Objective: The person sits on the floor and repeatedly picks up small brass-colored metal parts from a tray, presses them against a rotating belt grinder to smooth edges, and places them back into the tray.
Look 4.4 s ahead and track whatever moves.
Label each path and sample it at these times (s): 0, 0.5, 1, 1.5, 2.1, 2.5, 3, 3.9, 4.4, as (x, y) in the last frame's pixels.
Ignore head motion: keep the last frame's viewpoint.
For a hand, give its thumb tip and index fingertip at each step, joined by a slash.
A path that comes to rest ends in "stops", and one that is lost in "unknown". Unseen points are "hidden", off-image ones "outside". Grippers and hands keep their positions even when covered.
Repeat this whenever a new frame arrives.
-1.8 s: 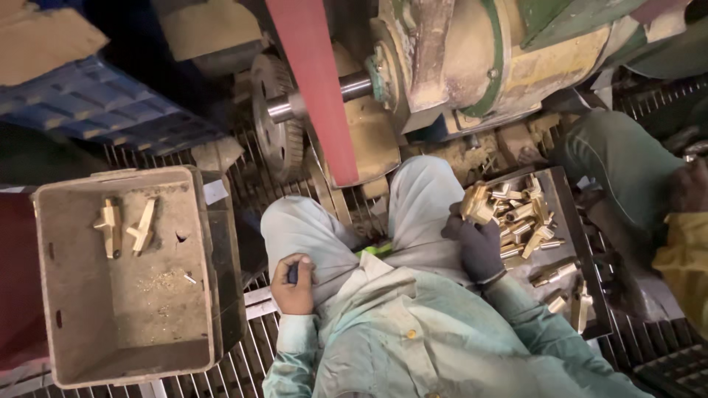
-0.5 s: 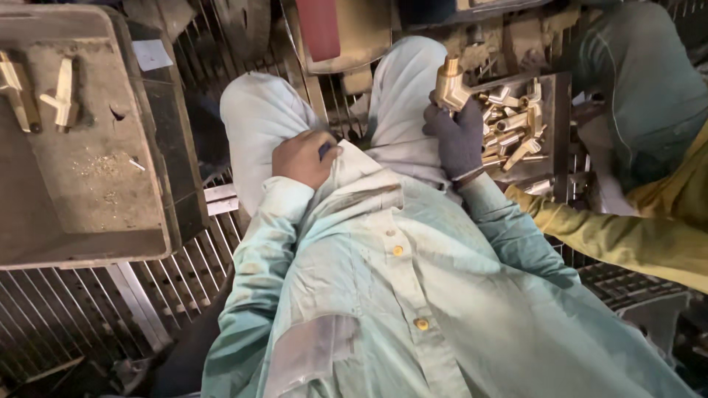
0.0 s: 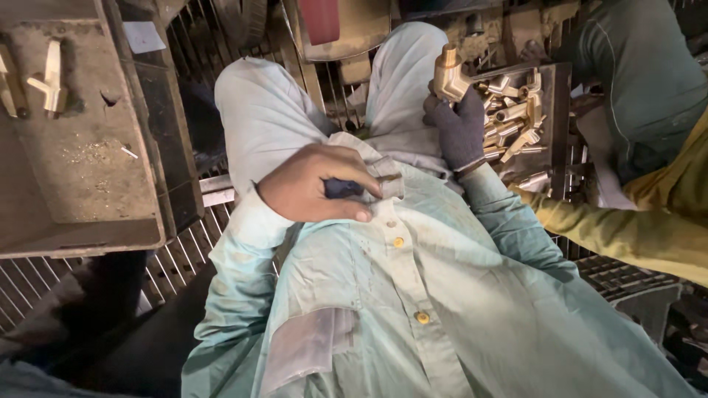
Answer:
brass Y-shaped fitting: (449, 77) (449, 77) (448, 76) (465, 208) (445, 216) (442, 208) (433, 152) (393, 59) (365, 59)
small dark blue cloth pad: (342, 188) (356, 185) (338, 151) (347, 163) (356, 159) (354, 159) (353, 158) (299, 127) (291, 118)
left hand: (361, 220)/(372, 194) (377, 204)/(374, 204) (361, 156)/(359, 149) (366, 176)/(368, 163) (372, 169)/(366, 161) (372, 170)/(365, 163) (372, 170)/(363, 163) (317, 120)/(305, 116) (291, 100)/(294, 92)
right hand: (431, 101)/(435, 89) (430, 102)/(436, 88) (436, 105)/(435, 89) (470, 221)/(458, 170) (479, 213)/(440, 185) (484, 215)/(437, 184) (463, 169)/(447, 138) (408, 63)/(394, 79) (382, 63)/(371, 82)

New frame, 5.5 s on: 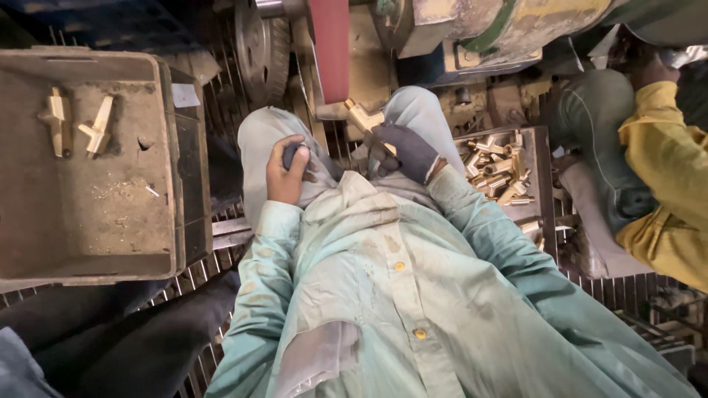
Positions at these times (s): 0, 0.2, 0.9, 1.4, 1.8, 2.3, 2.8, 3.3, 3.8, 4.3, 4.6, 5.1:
brass Y-shaped fitting: (366, 123) (364, 122) (360, 124) (363, 123) (351, 132) (346, 139) (340, 127) (344, 126) (352, 126) (351, 129) (346, 128) (352, 138)
small dark blue cloth pad: (292, 156) (292, 154) (300, 156) (305, 159) (301, 155) (314, 143) (313, 129) (314, 121) (320, 127) (327, 132) (330, 136) (324, 140)
left hand: (304, 150)/(302, 139) (304, 147)/(303, 140) (309, 148)/(311, 142) (300, 143)/(308, 139) (291, 142)/(299, 135) (321, 143)/(321, 127) (329, 126)/(326, 112) (325, 111)/(330, 116) (328, 104)/(339, 122) (329, 108)/(340, 128) (323, 108)/(337, 118) (340, 134)/(337, 128)
right hand: (376, 130)/(371, 146) (378, 133)/(371, 142) (375, 127)/(365, 145) (374, 133)/(363, 135) (362, 139)/(359, 155) (361, 159)/(364, 155) (356, 135)/(350, 125) (350, 130)/(342, 125) (365, 141)/(355, 112) (357, 150)/(354, 126) (363, 137)/(353, 123) (361, 157)/(356, 130)

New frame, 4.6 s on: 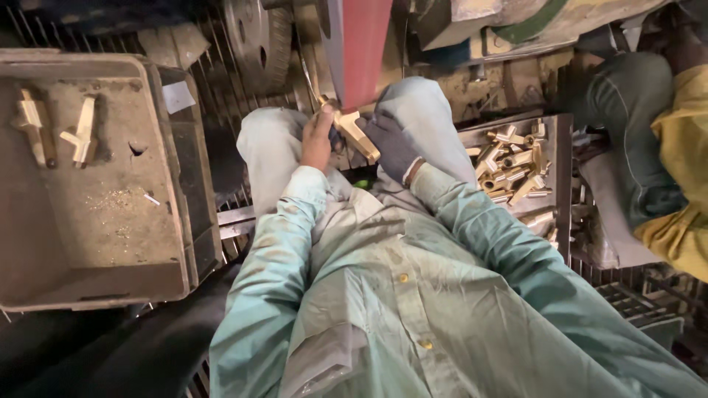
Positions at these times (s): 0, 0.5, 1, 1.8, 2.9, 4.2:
brass Y-shaped fitting: (350, 127) (359, 144) (377, 131) (364, 120) (348, 136) (374, 138)
small dark blue cloth pad: (333, 135) (328, 146) (357, 160) (342, 137) hidden (344, 156)
left hand: (325, 106)/(340, 115) (346, 140)/(343, 131) (378, 170)/(360, 132) (360, 133)/(353, 114) (341, 117)/(350, 122) (363, 152)/(355, 140)
right hand: (369, 137)/(358, 122) (369, 167)/(364, 136) (373, 162)/(380, 113) (377, 115)/(372, 88) (361, 127)/(355, 114) (373, 148)/(363, 153)

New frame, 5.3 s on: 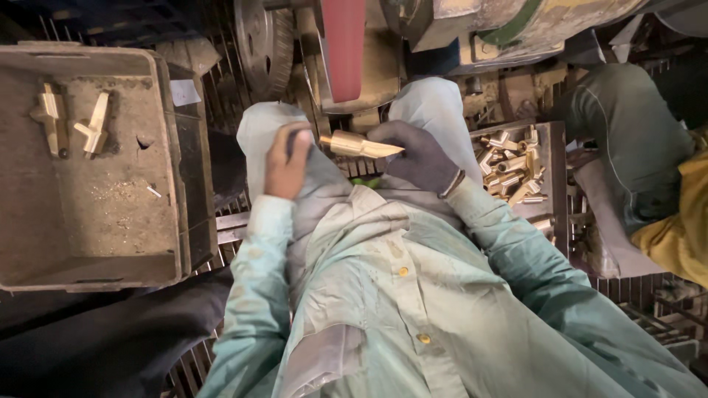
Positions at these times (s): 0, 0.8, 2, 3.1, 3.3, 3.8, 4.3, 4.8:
brass Y-shaped fitting: (358, 146) (353, 116) (344, 125) (354, 116) (355, 120) (362, 117) (362, 125) (363, 126)
small dark blue cloth pad: (294, 142) (319, 132) (324, 134) (324, 130) (321, 131) (335, 127) stops
left hand: (304, 132)/(305, 126) (306, 111)/(314, 114) (311, 112)/(308, 114) (309, 103)/(313, 102) (303, 106)/(313, 95) (323, 106)/(325, 91) (321, 110)/(323, 96) (321, 111)/(322, 99)
right hand: (381, 163)/(373, 139) (383, 124)/(381, 101) (379, 123)/(371, 116) (378, 121)/(376, 101) (384, 127)/(381, 105) (385, 124)/(384, 107) (389, 113)/(384, 110) (392, 128)/(386, 118)

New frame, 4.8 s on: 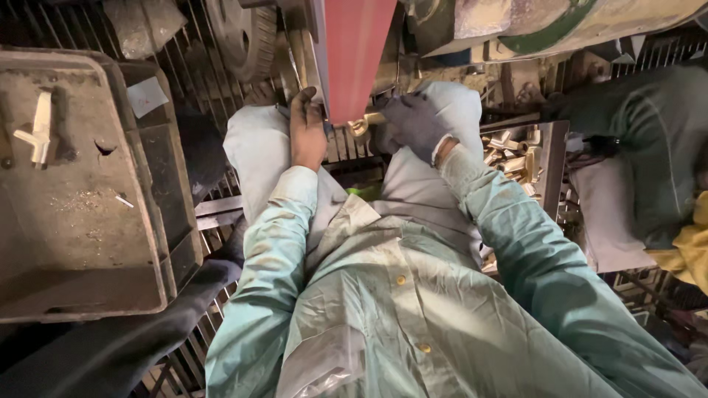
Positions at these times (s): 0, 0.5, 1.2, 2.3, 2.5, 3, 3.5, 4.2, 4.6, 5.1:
left hand: (312, 104)/(312, 90) (310, 100)/(312, 86) (305, 109)/(306, 90) (305, 98)/(307, 85) (304, 101)/(306, 84) (302, 107)/(305, 89) (302, 107)/(306, 93) (300, 102)/(304, 91) (300, 99)/(302, 85) (308, 116)/(308, 112)
right hand: (392, 129)/(385, 118) (386, 109)/(385, 115) (384, 132)/(379, 110) (383, 111)/(380, 112) (381, 122)/(374, 109) (383, 133)/(378, 112) (380, 128)/(375, 114) (370, 110)/(363, 106) (380, 124)/(373, 112) (387, 144)/(379, 128)

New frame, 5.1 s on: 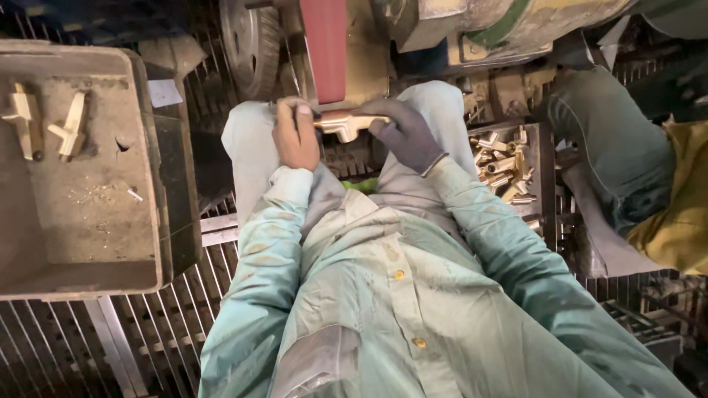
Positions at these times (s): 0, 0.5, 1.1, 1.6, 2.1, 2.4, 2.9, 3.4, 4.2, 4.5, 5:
brass Y-shaped fitting: (346, 124) (346, 136) (347, 151) (347, 146) (351, 124) (346, 115) stops
small dark blue cloth pad: (315, 119) (299, 132) (305, 143) (302, 142) (314, 136) (313, 129) (316, 126) (308, 121) (318, 125) stops
left hand: (303, 106)/(303, 104) (309, 119)/(304, 116) (316, 132)/(315, 135) (314, 127)/(314, 133) (297, 117)/(305, 109) (297, 108)/(300, 95) (298, 105)/(303, 97) (289, 102)/(294, 91) (298, 99)/(303, 91) (302, 97)/(308, 90) (301, 93)/(307, 86)
right hand: (374, 127)/(366, 114) (370, 146)/(366, 128) (371, 160)/(363, 138) (373, 155)/(365, 126) (373, 134)/(372, 112) (364, 123)/(363, 103) (368, 117)/(366, 103) (362, 121)/(362, 101) (368, 116)/(369, 100) (366, 111)/(369, 106) (366, 105)/(369, 106)

